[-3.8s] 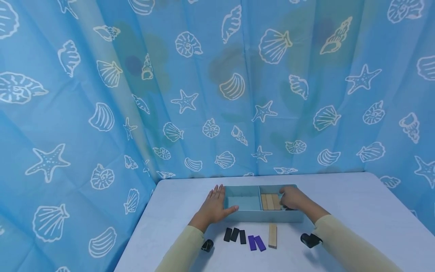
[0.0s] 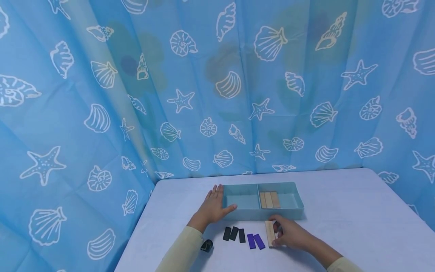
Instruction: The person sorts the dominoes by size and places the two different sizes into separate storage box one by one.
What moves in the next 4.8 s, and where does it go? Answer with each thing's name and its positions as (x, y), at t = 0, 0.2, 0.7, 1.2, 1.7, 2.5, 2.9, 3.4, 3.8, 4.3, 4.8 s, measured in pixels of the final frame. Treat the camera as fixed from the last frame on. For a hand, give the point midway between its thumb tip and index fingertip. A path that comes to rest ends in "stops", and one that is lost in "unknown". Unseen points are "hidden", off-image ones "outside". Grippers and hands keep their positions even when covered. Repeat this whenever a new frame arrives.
large wooden domino block: (271, 233) (270, 234) (269, 234) (267, 235) (267, 235) (272, 233) (273, 230) (276, 218) (281, 207) (281, 198) (281, 195)
right hand: (271, 228) (271, 228) (270, 228) (269, 228) (268, 229) (273, 226) (276, 223) (278, 212) (283, 202) (284, 194) (285, 191)

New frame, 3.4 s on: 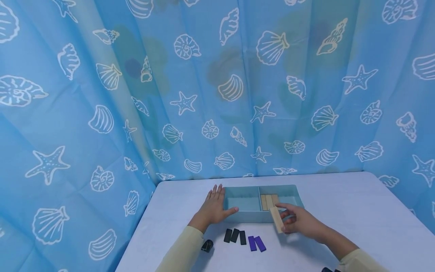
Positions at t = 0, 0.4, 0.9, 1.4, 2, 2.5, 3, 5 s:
large wooden domino block: (277, 220) (283, 209) (282, 200) (282, 197) (282, 197) (281, 198) (280, 200) (282, 201)
right hand: (279, 214) (284, 204) (285, 197) (286, 193) stops

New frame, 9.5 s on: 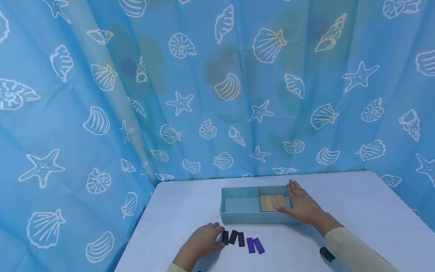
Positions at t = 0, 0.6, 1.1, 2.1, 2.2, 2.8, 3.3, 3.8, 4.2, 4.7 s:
small black domino: (225, 237) (226, 239) (227, 237) (226, 237) (225, 235) (226, 221) (231, 212) (232, 203) (236, 196) (243, 195)
left hand: (228, 234) (230, 236) (231, 235) (232, 235) (231, 233) (231, 219) (236, 209) (237, 200) (240, 194) (246, 193)

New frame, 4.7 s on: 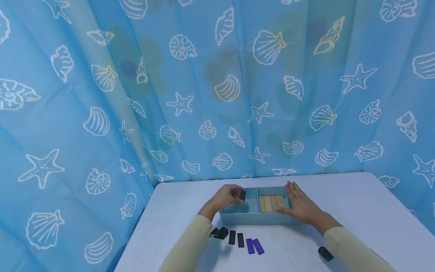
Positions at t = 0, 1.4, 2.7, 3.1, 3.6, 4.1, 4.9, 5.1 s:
small black domino: (243, 196) (253, 204) stops
left hand: (246, 193) (254, 200) (251, 198) (248, 198) (235, 209) (228, 224) (236, 229) (237, 232)

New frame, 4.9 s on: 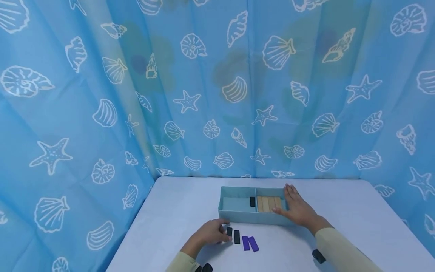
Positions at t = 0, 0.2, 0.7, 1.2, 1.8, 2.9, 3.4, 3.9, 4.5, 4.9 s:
small black domino: (229, 233) (229, 234) (229, 233) (227, 233) (222, 229) (227, 210) (230, 204) (236, 197) (241, 192) (242, 194)
left hand: (234, 227) (235, 229) (235, 232) (234, 229) (232, 229) (232, 206) (235, 199) (239, 191) (243, 187) (245, 189)

